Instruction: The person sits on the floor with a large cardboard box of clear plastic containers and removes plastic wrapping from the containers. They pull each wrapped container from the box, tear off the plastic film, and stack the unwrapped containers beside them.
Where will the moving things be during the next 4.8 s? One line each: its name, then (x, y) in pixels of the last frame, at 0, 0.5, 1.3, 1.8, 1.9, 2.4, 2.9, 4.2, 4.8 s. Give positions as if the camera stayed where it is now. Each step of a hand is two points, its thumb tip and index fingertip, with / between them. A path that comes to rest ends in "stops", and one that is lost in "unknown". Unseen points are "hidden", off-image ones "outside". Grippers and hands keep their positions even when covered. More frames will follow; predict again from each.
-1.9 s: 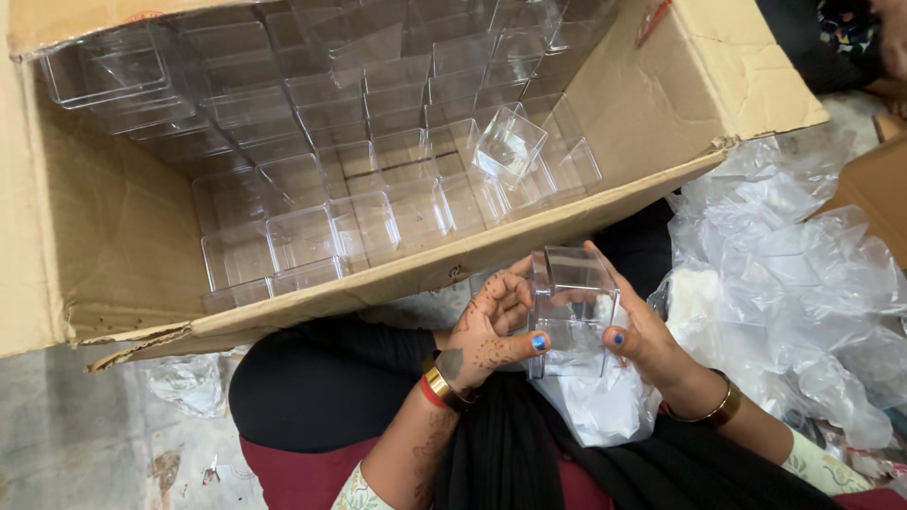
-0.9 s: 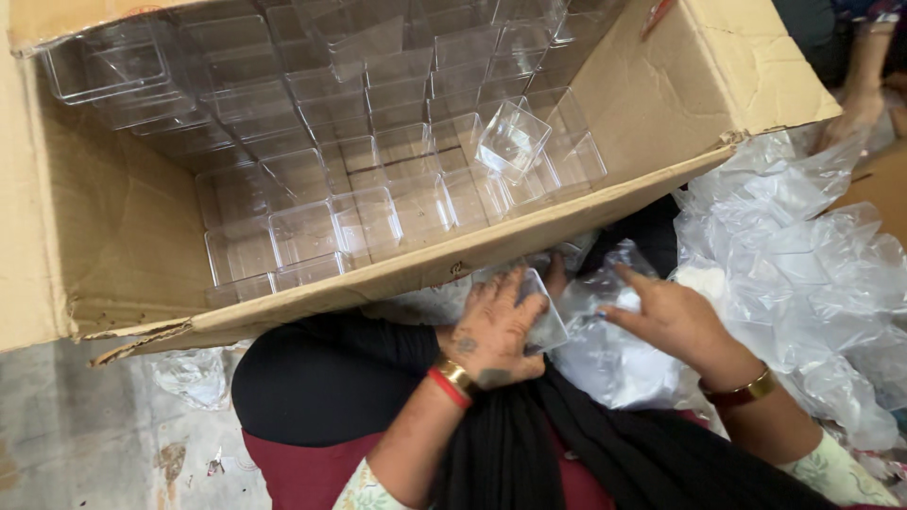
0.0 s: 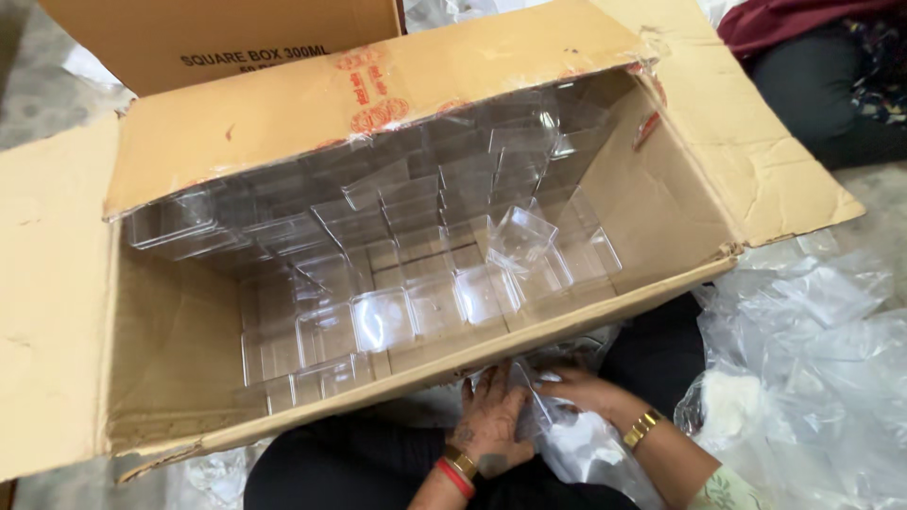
clear square plastic container: (522, 397) (525, 399) (516, 407) (532, 394) (535, 392) (541, 394) (543, 394) (545, 400) (548, 424)
left hand: (526, 447)/(526, 399) (533, 437)/(535, 397) (471, 459)/(448, 435) (518, 430)/(505, 423) (522, 428)/(510, 422) (524, 422)/(516, 418) (523, 420)/(518, 416) (427, 406)/(417, 404) (527, 274)/(537, 253)
right hand: (531, 385)/(528, 372) (534, 377)/(527, 359) (552, 398)/(549, 385) (550, 384)/(546, 379) (552, 383)/(548, 377) (555, 382)/(549, 375) (559, 379)/(549, 369) (559, 385)/(548, 365) (553, 397)/(550, 372)

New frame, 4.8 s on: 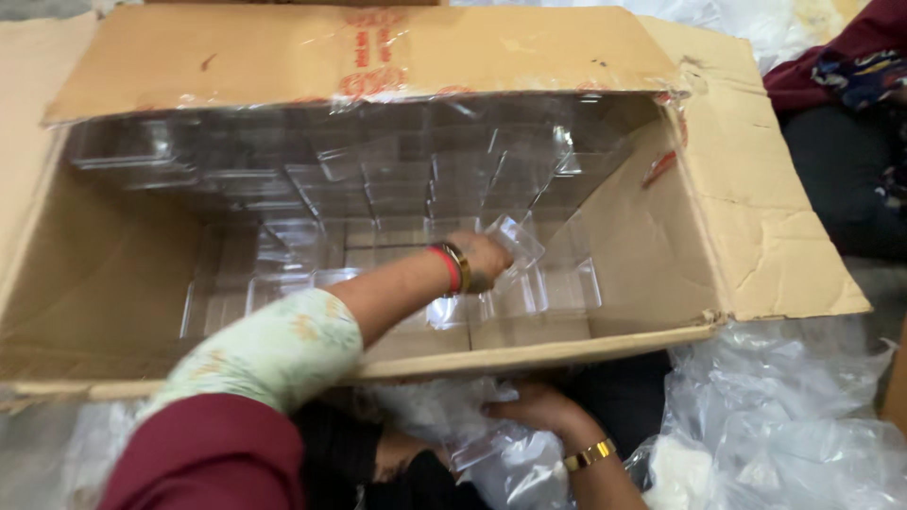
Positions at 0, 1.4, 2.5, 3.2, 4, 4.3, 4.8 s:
clear square plastic container: (475, 436) (461, 452) (458, 456) hidden hidden hidden hidden
small clear plastic container: (512, 246) (369, 250) stops
clear square plastic container: hidden (515, 291) (543, 302) (444, 461) (448, 426) (454, 430) (445, 456)
left hand: (492, 282)/(508, 263) (463, 354)/(478, 310) (536, 293)/(491, 273) (425, 463)/(411, 425) (409, 389)/(427, 381) (398, 388)/(431, 381) (393, 442)/(389, 434)
right hand: (487, 411)/(492, 384) (482, 427)/(481, 393) (479, 427)/(476, 392) (514, 407)/(505, 385) (476, 415)/(465, 395) (476, 415)/(465, 402) (491, 412)/(485, 380)

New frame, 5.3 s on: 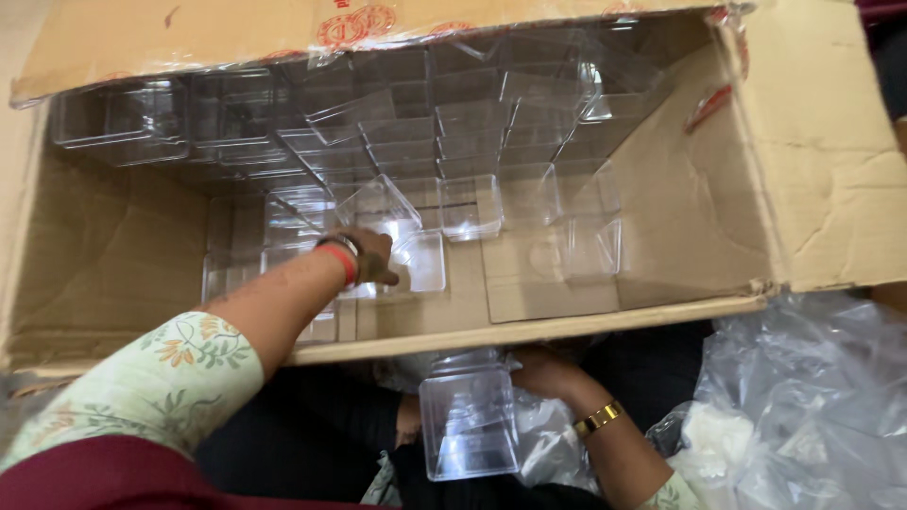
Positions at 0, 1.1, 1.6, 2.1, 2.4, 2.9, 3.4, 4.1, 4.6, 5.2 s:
clear square plastic container: (471, 421) (450, 440) (452, 446) (457, 441) (451, 437) (478, 399) (470, 423) outside stops
clear square plastic container: (592, 245) (592, 245) (592, 245) (577, 260) (573, 252) (427, 277) outside outside outside outside
left hand: (395, 281)/(379, 250) (586, 282)/(580, 240) (549, 293)/(582, 282) (545, 284)/(548, 280) (539, 283)/(541, 283) (427, 337)/(408, 319) outside (247, 459)/(214, 418) (302, 460)/(262, 408) outside/(400, 470)
right hand: (514, 377)/(506, 355) (489, 379)/(485, 356) (490, 381)/(485, 347) (492, 380)/(489, 351) (500, 380)/(498, 363) (515, 356)/(507, 337) outside/(567, 421) outside/(652, 401) outside/(542, 409) outside/(489, 436)

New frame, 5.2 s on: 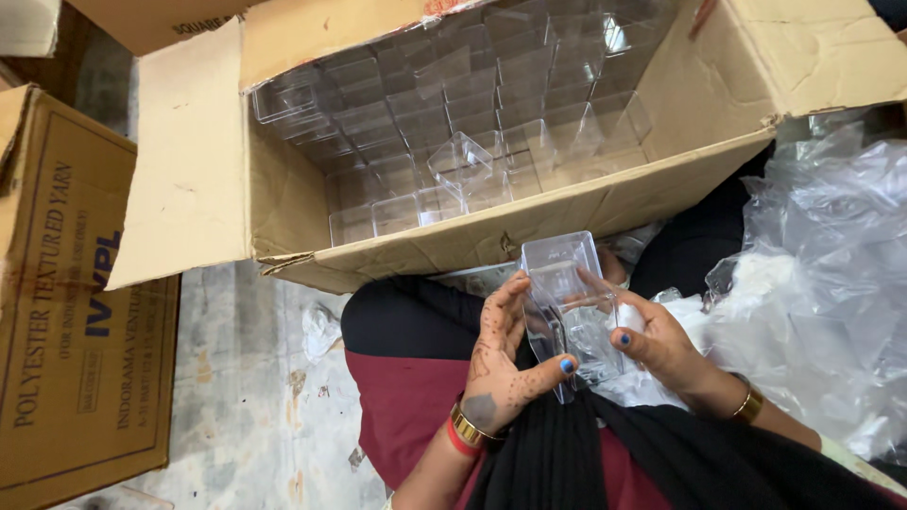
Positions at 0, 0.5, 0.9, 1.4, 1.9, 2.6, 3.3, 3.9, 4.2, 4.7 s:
clear square plastic container: (575, 329) (574, 334) (576, 328) (534, 279) (562, 261) (569, 257) stops
thin clear plastic bag: hidden hidden hidden hidden hidden (659, 331) (646, 338) (635, 345) (628, 347) (612, 355)
small white cloth: (628, 320) (625, 325) (618, 320) (643, 291) (640, 284) (760, 298) (693, 292) (681, 295) (662, 306) (670, 322)
left hand: (569, 367)/(525, 279) (565, 361)/(525, 284) (547, 352)/(513, 277) (518, 294)/(496, 266) (537, 254)/(510, 231) (630, 355)/(611, 312) (644, 367)/(618, 323) (577, 312)/(582, 303) (579, 314)/(577, 311) (536, 316)/(554, 317)
right hand: (623, 337)/(580, 279) (615, 345)/(573, 300) (620, 331)/(569, 290) (625, 291)/(606, 278) (608, 281)/(610, 249) (741, 295)/(702, 261) (654, 290)/(642, 285) (646, 307)/(633, 302) (631, 319)/(626, 308) (651, 345)/(637, 350)

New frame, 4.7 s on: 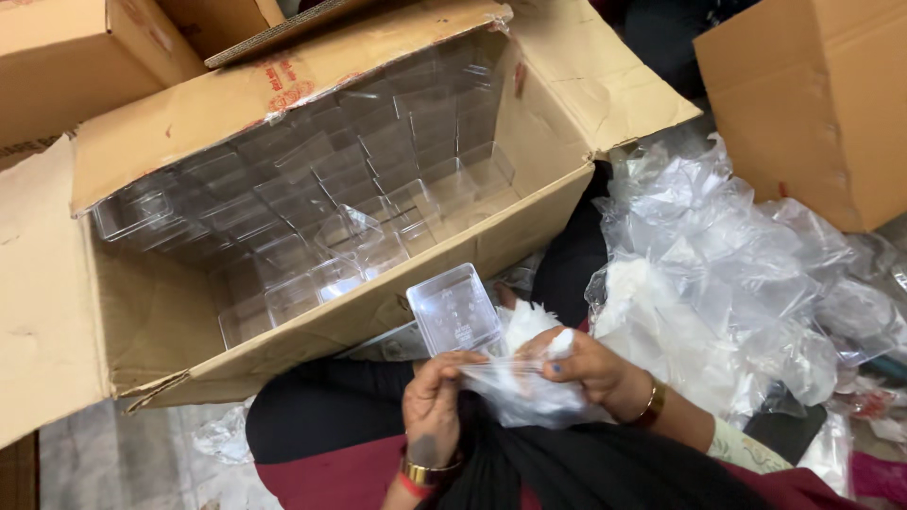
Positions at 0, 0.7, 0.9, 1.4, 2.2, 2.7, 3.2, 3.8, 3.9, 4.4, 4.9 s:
clear square plastic container: (453, 310) (453, 310) (453, 310) (466, 322) (623, 298) hidden hidden hidden hidden hidden hidden
thin clear plastic bag: (522, 388) (492, 316) (475, 324) (497, 319) (619, 304) hidden hidden hidden hidden hidden hidden
thin clear plastic bag: hidden hidden hidden hidden hidden (533, 360) (524, 370) stops
small white cloth: (560, 344) (508, 253) (501, 278) hidden hidden (567, 324) (543, 322) (532, 323) (531, 321) (526, 326) (530, 317)
left hand: (447, 369)/(465, 365) (410, 308)/(404, 300) (404, 305)/(402, 294) (426, 312)/(424, 293) (397, 367)/(374, 350) (526, 391)/(496, 329) (480, 363)/(472, 354) (482, 353)/(481, 353) (476, 351)/(478, 352) stops
right hand: (549, 371)/(541, 377) (496, 266)/(501, 256) (487, 279)/(475, 261) (498, 308)/(488, 285) (648, 264)/(679, 242) (548, 324)/(526, 319) (520, 333)/(509, 333) (508, 337)/(501, 338) (509, 333)/(497, 333) (505, 344)/(497, 344) (508, 335)/(495, 333)

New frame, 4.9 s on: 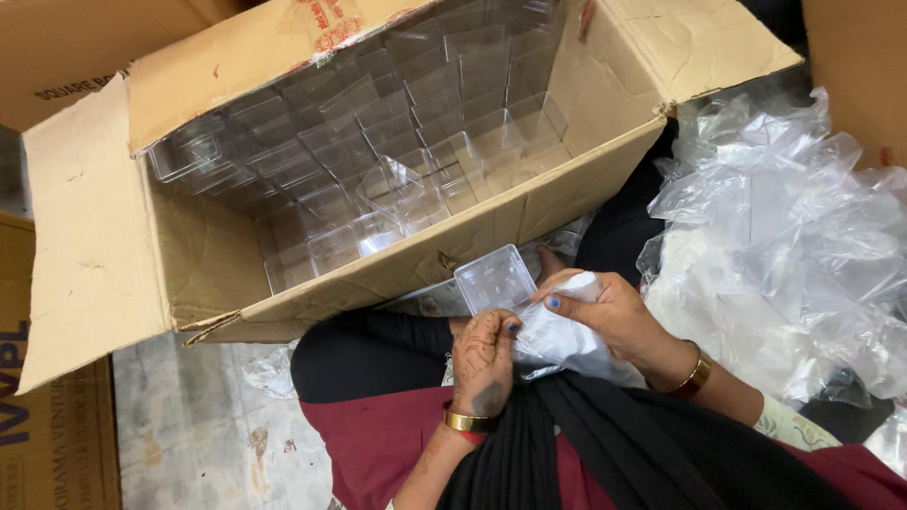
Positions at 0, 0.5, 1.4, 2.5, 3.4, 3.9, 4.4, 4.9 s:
clear square plastic container: (496, 282) (496, 282) (496, 282) (508, 321) hidden hidden hidden hidden
thin clear plastic bag: (564, 344) (559, 350) (521, 305) (494, 334) hidden hidden hidden hidden
thin clear plastic bag: hidden hidden hidden hidden (575, 323) (561, 332) (554, 334) (542, 304)
small white cloth: (578, 286) (610, 294) (540, 249) hidden (603, 287) (584, 277) (595, 274) (545, 244)
left hand: (514, 319)/(514, 322) (468, 312)/(485, 322) (448, 286)/(445, 274) (427, 292)/(430, 288) (554, 306)/(538, 281) (519, 296)/(518, 297) (496, 292)/(508, 301) (450, 282)/(445, 283)
right hand: (554, 303)/(539, 300) (594, 322)/(592, 329) (531, 254)/(522, 239) (539, 323)/(532, 287) (578, 285)/(557, 271) (553, 288)/(543, 282) (582, 287)/(559, 307) (534, 266)/(539, 262)

